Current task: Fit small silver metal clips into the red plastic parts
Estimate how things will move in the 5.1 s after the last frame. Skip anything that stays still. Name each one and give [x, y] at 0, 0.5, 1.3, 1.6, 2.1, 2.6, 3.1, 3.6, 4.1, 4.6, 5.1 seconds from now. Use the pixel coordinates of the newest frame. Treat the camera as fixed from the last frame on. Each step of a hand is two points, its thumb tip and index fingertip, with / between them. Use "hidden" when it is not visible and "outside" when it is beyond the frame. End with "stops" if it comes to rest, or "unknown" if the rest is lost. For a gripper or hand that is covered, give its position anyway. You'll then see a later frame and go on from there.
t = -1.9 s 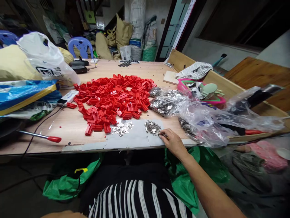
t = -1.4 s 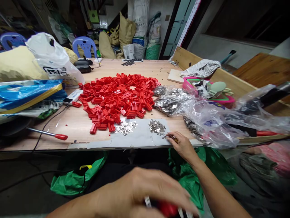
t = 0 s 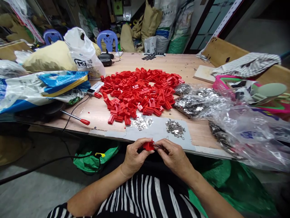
red plastic housing: [149, 146] [147, 144] [146, 145] [146, 144] [145, 142] stops
small yellow-handled screwdriver: [161, 147] [159, 144] [160, 143] [160, 142] [160, 142] stops
small silver metal clip: [154, 145] [151, 142] stops
left hand: [153, 151]/[152, 140] [150, 148]/[148, 138] [150, 150]/[149, 140] [150, 148]/[148, 139] [148, 147]/[145, 137] [148, 147]/[145, 137] [148, 148]/[145, 139] [148, 150]/[146, 140] [147, 147]/[144, 137] stops
right hand: [158, 147]/[154, 148] [155, 145]/[151, 143] [152, 143]/[156, 144] [152, 142]/[156, 143] [152, 142]/[154, 143] [152, 142]/[153, 143] [151, 142]/[152, 143] [151, 142]/[153, 142] [150, 141]/[151, 144] [150, 140]/[152, 144] [151, 141]/[154, 145]

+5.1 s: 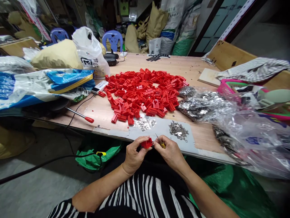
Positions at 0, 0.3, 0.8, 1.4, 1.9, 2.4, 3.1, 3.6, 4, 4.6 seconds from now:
red plastic housing: [147, 144] [147, 144] [147, 145] [148, 144] [148, 146] [148, 145] [149, 147] [147, 143] [145, 143] [141, 138]
small yellow-handled screwdriver: [161, 143] [161, 143] [160, 143] [163, 141] [160, 143] [161, 142] [159, 145] [163, 143] [162, 142] [160, 127]
left hand: [150, 148]/[149, 139] [150, 148]/[149, 139] [150, 149]/[150, 140] [151, 149]/[149, 140] [152, 151]/[151, 141] [151, 149]/[149, 141] [152, 152]/[148, 143] [149, 148]/[147, 140] [148, 147]/[147, 139] [145, 141]/[143, 133]
right hand: [154, 142]/[157, 146] [155, 142]/[158, 146] [154, 144]/[157, 147] [155, 141]/[157, 144] [152, 144]/[156, 144] [154, 142]/[155, 141] [155, 146]/[154, 143] [159, 139]/[157, 141] [156, 140]/[156, 142] [158, 127]/[155, 126]

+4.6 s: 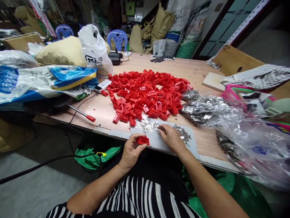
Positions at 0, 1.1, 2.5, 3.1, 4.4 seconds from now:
small yellow-handled screwdriver: [162, 130] [163, 133] [162, 143] [155, 144] [161, 140]
small silver metal clip: [157, 127] [154, 136] hidden hidden hidden
left hand: [147, 144]/[145, 136] [148, 143]/[145, 135] [151, 145]/[149, 135] [146, 143]/[150, 134] [147, 142]/[147, 132]
right hand: [160, 130]/[157, 129] [156, 134]/[156, 135] [158, 143]/[154, 139] [154, 144]/[149, 142] [160, 142]/[156, 139]

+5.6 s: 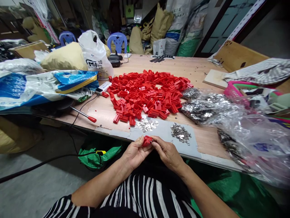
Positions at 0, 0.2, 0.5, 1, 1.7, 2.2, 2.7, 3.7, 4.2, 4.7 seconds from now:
red plastic housing: [148, 141] [148, 142] [145, 142] [114, 145] hidden hidden hidden hidden hidden hidden
red plastic housing: hidden hidden hidden hidden [159, 122] [151, 147] [151, 148] [151, 145] [150, 146] [153, 149]
small yellow-handled screwdriver: [156, 142] [158, 141] [156, 141] [169, 125] [167, 131] [186, 142] [196, 136] [163, 147] [162, 147] [164, 146]
small silver metal clip: hidden hidden hidden hidden hidden hidden [191, 134] [156, 144] [155, 145] hidden
left hand: [144, 136]/[146, 137] [144, 137]/[146, 138] [142, 137]/[142, 139] [118, 143]/[116, 145] [129, 148]/[129, 144] [153, 149]/[150, 143] [153, 150]/[149, 143] [153, 149]/[154, 140] [153, 149]/[155, 141] [155, 151]/[157, 144]
right hand: [154, 142]/[148, 139] [155, 140]/[148, 141] [153, 141]/[149, 137] [165, 127]/[163, 123] [161, 130]/[157, 127] [178, 140]/[175, 138] [194, 136]/[191, 133] [160, 146]/[156, 144] [158, 147]/[154, 148] [157, 146]/[159, 145]

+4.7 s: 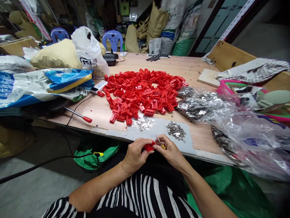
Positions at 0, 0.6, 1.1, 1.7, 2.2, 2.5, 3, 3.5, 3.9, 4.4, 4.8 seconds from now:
red plastic housing: [150, 147] [150, 148] [141, 137] [139, 135] [141, 136] [142, 137] [142, 136] [142, 136] [142, 137] [138, 136] [140, 141]
small yellow-handled screwdriver: [161, 144] [160, 144] [160, 128] [157, 126] [154, 138] [153, 140] [156, 139] [153, 142] [152, 141] [152, 138] [149, 143]
small silver metal clip: hidden hidden hidden [151, 125] [148, 140] [147, 141] hidden hidden hidden hidden hidden
left hand: [152, 149]/[154, 142] [153, 153]/[152, 144] [144, 140]/[140, 133] [141, 137]/[139, 127] [142, 136]/[142, 126] [145, 138]/[144, 128] [145, 141]/[145, 133] [144, 140]/[147, 131] [145, 141]/[147, 132] [143, 139]/[142, 131] [137, 135]/[138, 137]
right hand: [153, 144]/[156, 143] [154, 146]/[155, 143] [153, 129]/[152, 128] [152, 126]/[151, 126] [148, 138]/[147, 141] [150, 143]/[146, 143] [154, 140]/[149, 136] [151, 141]/[147, 140] [150, 141]/[146, 141] [151, 140]/[146, 137] [146, 145]/[140, 136]

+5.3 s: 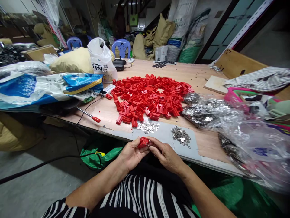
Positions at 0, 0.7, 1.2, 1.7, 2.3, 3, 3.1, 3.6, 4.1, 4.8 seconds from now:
red plastic housing: [144, 142] [125, 143] hidden hidden hidden hidden hidden hidden hidden hidden
red plastic housing: hidden hidden [154, 117] [147, 137] [147, 151] [151, 148] [151, 148] [150, 147] [150, 147] [152, 152]
small yellow-handled screwdriver: [153, 144] [157, 131] [157, 134] [156, 138] [198, 146] [194, 147] [185, 148] [165, 151] [166, 146] [164, 149]
small silver metal clip: hidden hidden hidden hidden [189, 144] [183, 141] [174, 145] [157, 149] [157, 143] [156, 146]
left hand: [140, 136]/[145, 138] [126, 141]/[123, 144] [113, 145]/[114, 142] [144, 142]/[141, 131] [152, 146]/[150, 142] [156, 154]/[152, 144] [156, 154]/[152, 144] [155, 152]/[153, 142] [148, 142]/[156, 139] [151, 144]/[158, 145]
right hand: [150, 146]/[144, 138] [154, 131]/[150, 130] [158, 116]/[156, 113] [150, 136]/[148, 136] [192, 143]/[190, 142] [184, 144]/[184, 144] [177, 145]/[177, 146] [159, 150]/[157, 150] [161, 145]/[158, 144] [158, 148]/[154, 148]

